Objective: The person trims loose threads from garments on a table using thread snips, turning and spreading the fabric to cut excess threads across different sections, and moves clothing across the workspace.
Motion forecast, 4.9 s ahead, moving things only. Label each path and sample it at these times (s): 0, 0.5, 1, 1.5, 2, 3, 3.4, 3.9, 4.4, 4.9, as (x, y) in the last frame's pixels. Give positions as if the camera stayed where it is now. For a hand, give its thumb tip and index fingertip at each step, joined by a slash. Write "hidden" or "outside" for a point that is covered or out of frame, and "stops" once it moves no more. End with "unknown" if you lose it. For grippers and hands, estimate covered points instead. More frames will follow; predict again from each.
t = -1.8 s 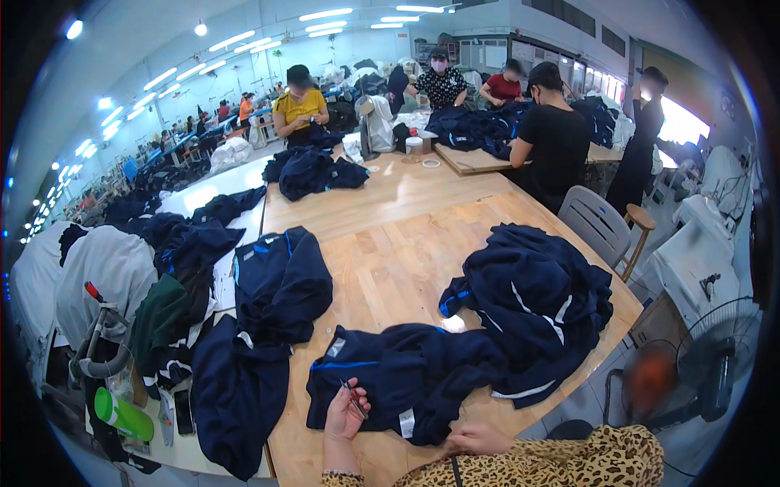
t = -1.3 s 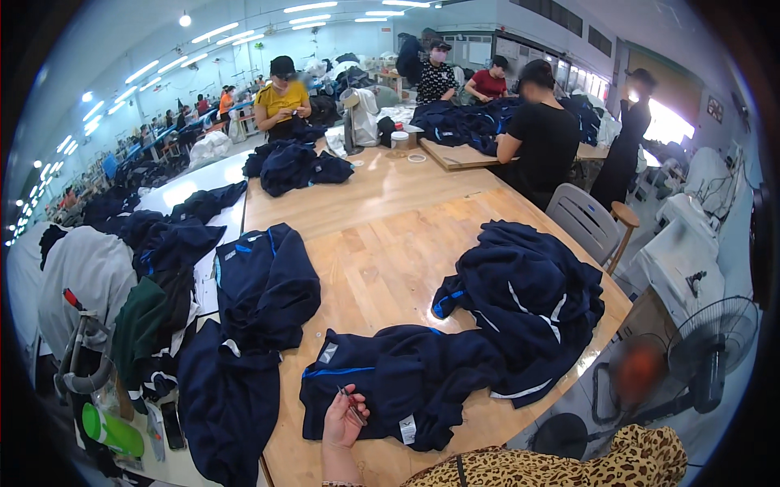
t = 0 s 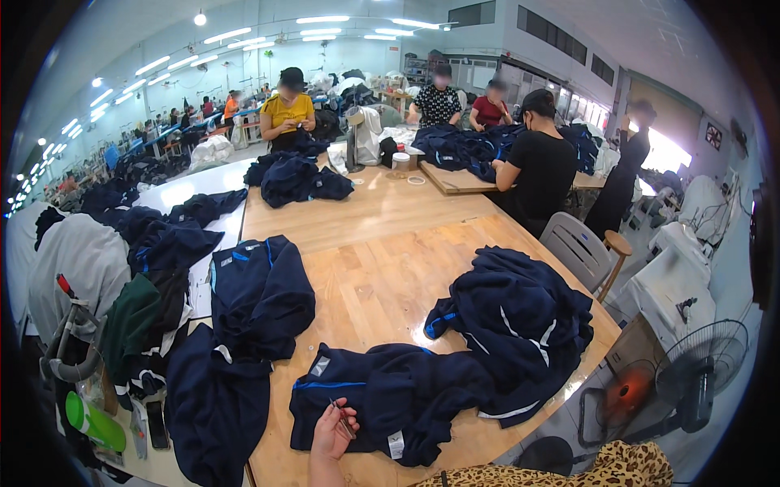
right hand: (515, 465)/(509, 467) (501, 461)/(492, 458) (463, 441)/(453, 433) (454, 410)/(448, 404) (445, 426)/(444, 419) (445, 425)/(444, 419) stops

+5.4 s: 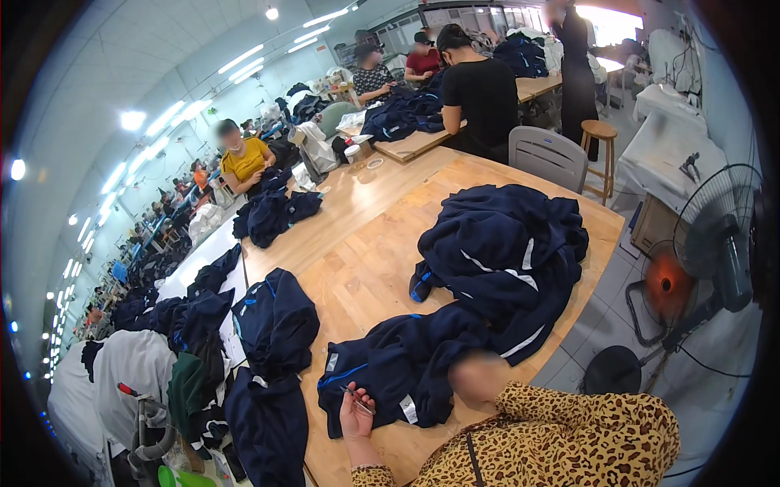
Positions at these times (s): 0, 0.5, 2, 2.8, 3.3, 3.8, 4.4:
metal thread snips: (360, 402) (359, 402) hidden hidden hidden (310, 376) hidden
left hand: (345, 392)/(353, 384) (345, 392)/(353, 384) (314, 394)/(313, 379) (247, 391)/(235, 375) (240, 378)/(219, 366) (309, 369)/(312, 359) (306, 373)/(305, 360)
right hand: (453, 379)/(453, 374) (455, 380)/(454, 375) (451, 353)/(448, 349) (336, 255)/(330, 249) (326, 259)/(324, 256) (352, 261)/(350, 258) (312, 262)/(302, 254)

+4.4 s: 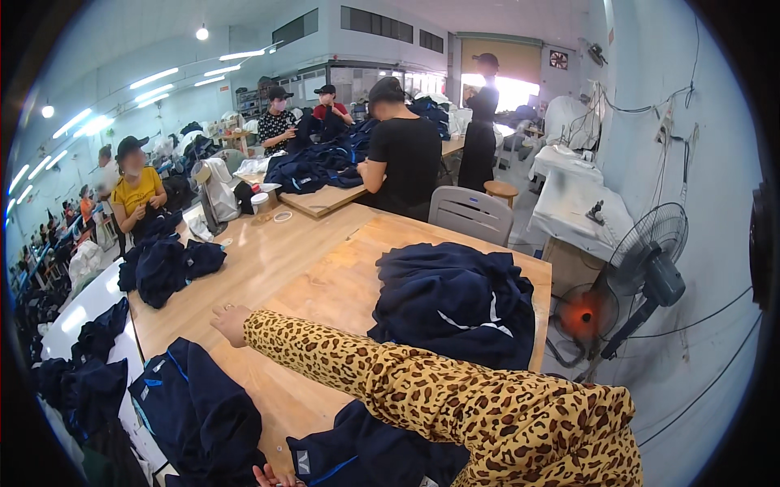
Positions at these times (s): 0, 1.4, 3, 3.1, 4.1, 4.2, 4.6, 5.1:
navy garment with light blue trim: (161, 270) (161, 270) (212, 323) (215, 319) (423, 300) stops
left hand: (262, 481)/(255, 465) (265, 479)/(263, 467) (274, 474)/(273, 462) (275, 476)/(273, 465) (267, 471)/(265, 459) stops
right hand: (238, 337)/(221, 326) (228, 327)/(214, 294) (239, 359)/(240, 350) (240, 352)/(242, 345) (482, 279)/(479, 277) (486, 301)/(489, 298) (487, 326)/(482, 297) (494, 427)/(482, 416)

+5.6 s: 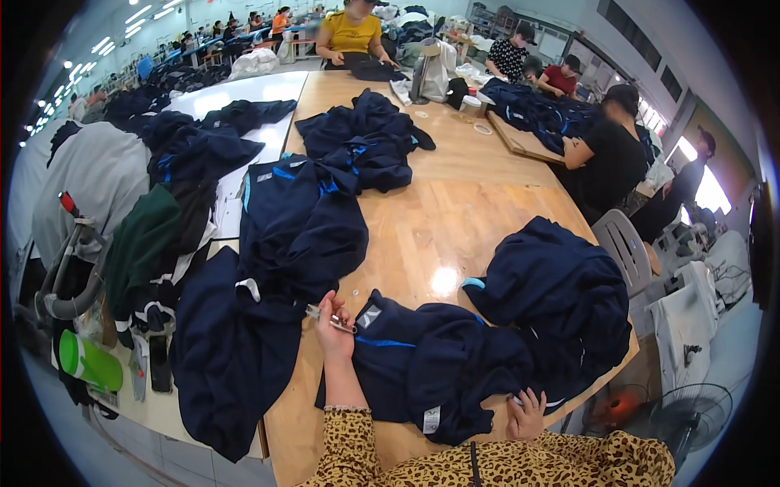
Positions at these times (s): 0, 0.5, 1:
metal thread snips: (331, 320) (329, 330) (330, 336)
left hand: (325, 300)/(332, 291) (318, 311)/(328, 301) (323, 323)/(331, 314)
right hand: (513, 416)/(511, 401) (510, 420)/(511, 407) (452, 241)/(450, 202)

